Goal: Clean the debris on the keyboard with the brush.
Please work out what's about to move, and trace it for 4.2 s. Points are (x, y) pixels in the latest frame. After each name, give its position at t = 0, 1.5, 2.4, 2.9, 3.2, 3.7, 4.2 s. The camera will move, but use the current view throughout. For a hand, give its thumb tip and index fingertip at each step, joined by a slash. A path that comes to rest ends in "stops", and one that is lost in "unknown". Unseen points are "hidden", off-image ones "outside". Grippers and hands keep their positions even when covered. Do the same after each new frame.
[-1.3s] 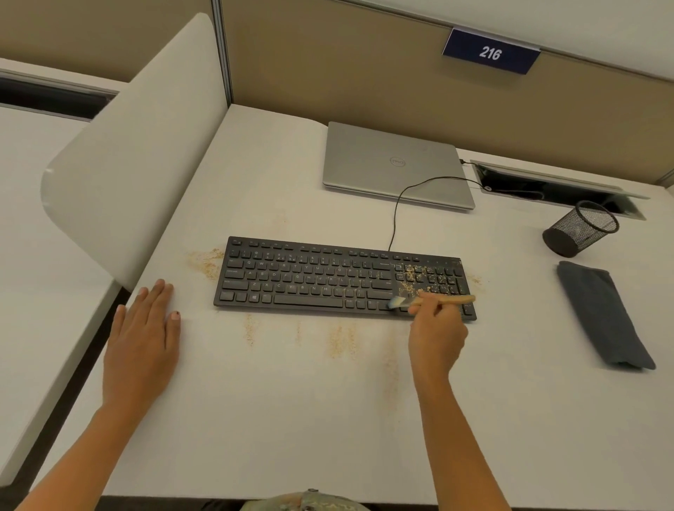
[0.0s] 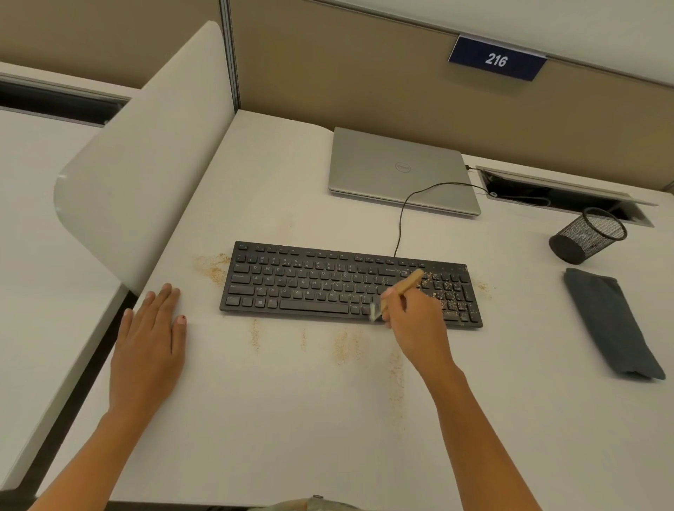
wooden-handled brush: (397, 292) (381, 276) (391, 299) (423, 317) (443, 319) (504, 308) (489, 263)
left hand: (178, 318)/(170, 291) (178, 317)/(169, 291) (177, 317)/(170, 291) (178, 320)/(171, 292) (224, 293)/(211, 261) (379, 350)/(373, 310) (385, 361)/(374, 319)
right hand: (392, 285)/(385, 305) (378, 264)/(377, 291) (388, 296)/(379, 309) (421, 312)/(417, 314) (447, 318)/(442, 313) (522, 305)/(509, 299) (501, 250)/(489, 265)

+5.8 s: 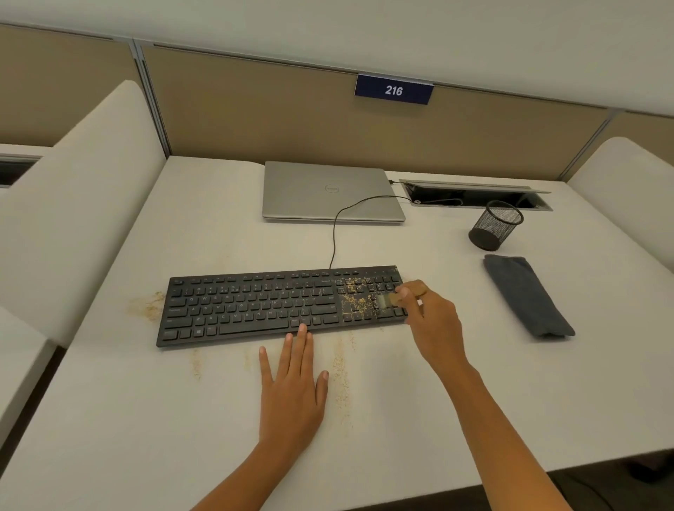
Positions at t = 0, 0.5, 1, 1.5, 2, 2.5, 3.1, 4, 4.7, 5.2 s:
wooden-handled brush: (400, 296) (391, 255) (401, 288) (398, 284) (388, 293) (381, 291) (376, 288) (369, 283) (361, 294) (371, 280)
right hand: (408, 288)/(399, 296) (394, 249)/(388, 260) (402, 265)/(401, 289) (403, 272)/(396, 287) (389, 273)/(389, 298) (381, 266)/(382, 288) (375, 270)/(377, 293) (370, 282)/(361, 291) (364, 286)/(363, 297) (375, 272)/(375, 291)

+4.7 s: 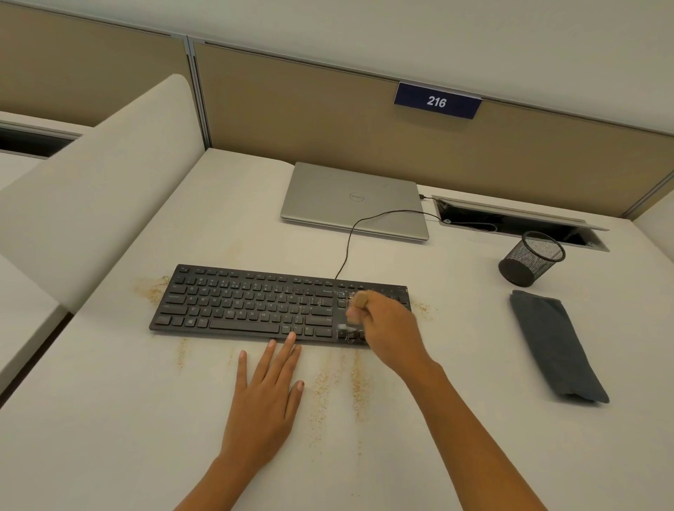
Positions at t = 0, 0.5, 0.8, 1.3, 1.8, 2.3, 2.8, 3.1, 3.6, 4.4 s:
wooden-handled brush: (355, 311) (369, 298) (379, 307) (364, 310) (353, 315) (350, 321) (386, 331) (394, 324) (362, 315) (385, 306)
right hand: (360, 303)/(357, 314) (373, 290)/(372, 310) (379, 299)/(377, 328) (367, 297)/(365, 325) (354, 301)/(353, 329) (347, 311)/(346, 338) (391, 327)/(381, 331) (399, 316)/(389, 335) (371, 311)/(360, 320) (384, 298)/(383, 315)

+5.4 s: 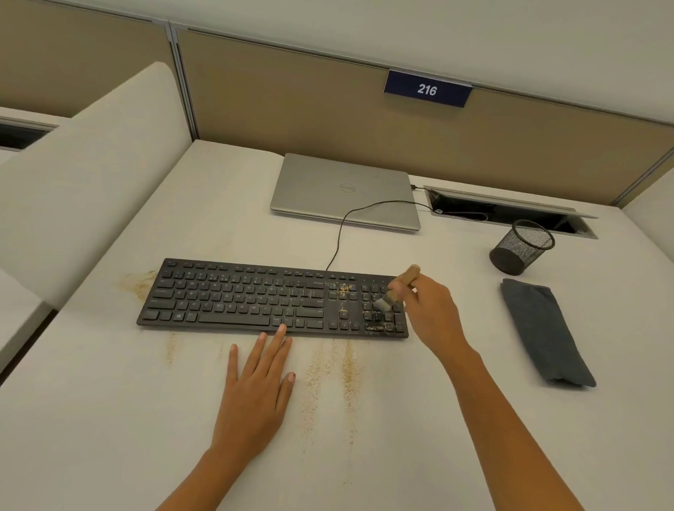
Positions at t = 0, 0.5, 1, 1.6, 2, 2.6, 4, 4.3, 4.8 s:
wooden-handled brush: (398, 288) (405, 309) (391, 316) (422, 321) (422, 319) (413, 306) (416, 299) (396, 300) (376, 271)
right hand: (399, 282)/(395, 295) (406, 297)/(402, 317) (393, 305)/(389, 321) (427, 321)/(417, 322) (426, 315)/(418, 332) (419, 288)/(414, 310) (429, 291)/(410, 302) (405, 289)/(388, 302) (377, 264)/(374, 284)

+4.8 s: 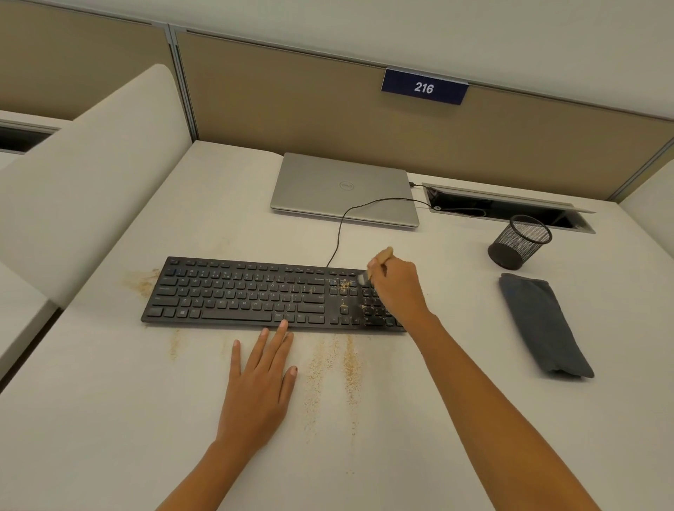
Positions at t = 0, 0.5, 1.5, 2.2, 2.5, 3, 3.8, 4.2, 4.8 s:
wooden-handled brush: (375, 266) (377, 288) (401, 266) (422, 291) (425, 290) (438, 303) (413, 342) (428, 324) (413, 298)
right hand: (376, 259)/(374, 278) (375, 277)/(375, 295) (405, 257)/(403, 279) (427, 287)/(416, 294) (427, 282)/(426, 296) (440, 299)/(426, 309) (431, 342)/(415, 336) (439, 323)/(423, 318) (427, 288)/(409, 297)

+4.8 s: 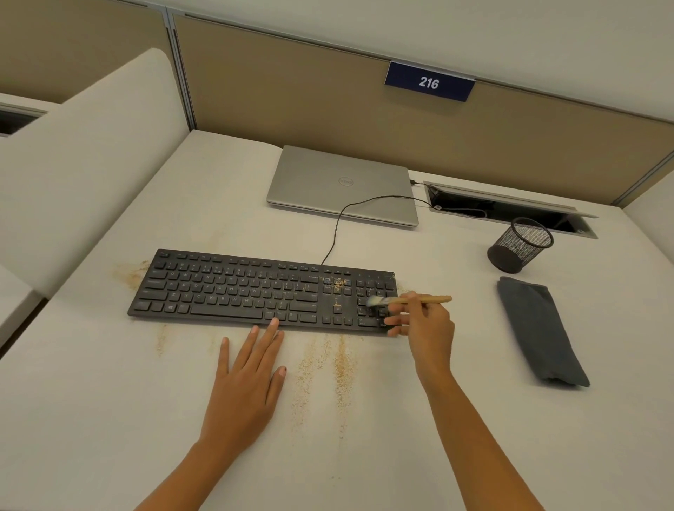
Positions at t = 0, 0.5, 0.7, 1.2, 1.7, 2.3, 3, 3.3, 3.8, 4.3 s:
wooden-handled brush: (409, 300) (422, 279) (423, 270) (408, 272) (422, 258) (419, 258) (393, 257) (400, 259) (403, 267) (401, 265)
right hand: (423, 291)/(404, 300) (422, 268)/(414, 281) (422, 260)/(413, 275) (415, 261)/(405, 275) (421, 252)/(417, 258) (418, 253)/(414, 262) (390, 250)/(386, 259) (403, 250)/(399, 266) (406, 257)/(404, 274) (403, 256)/(402, 276)

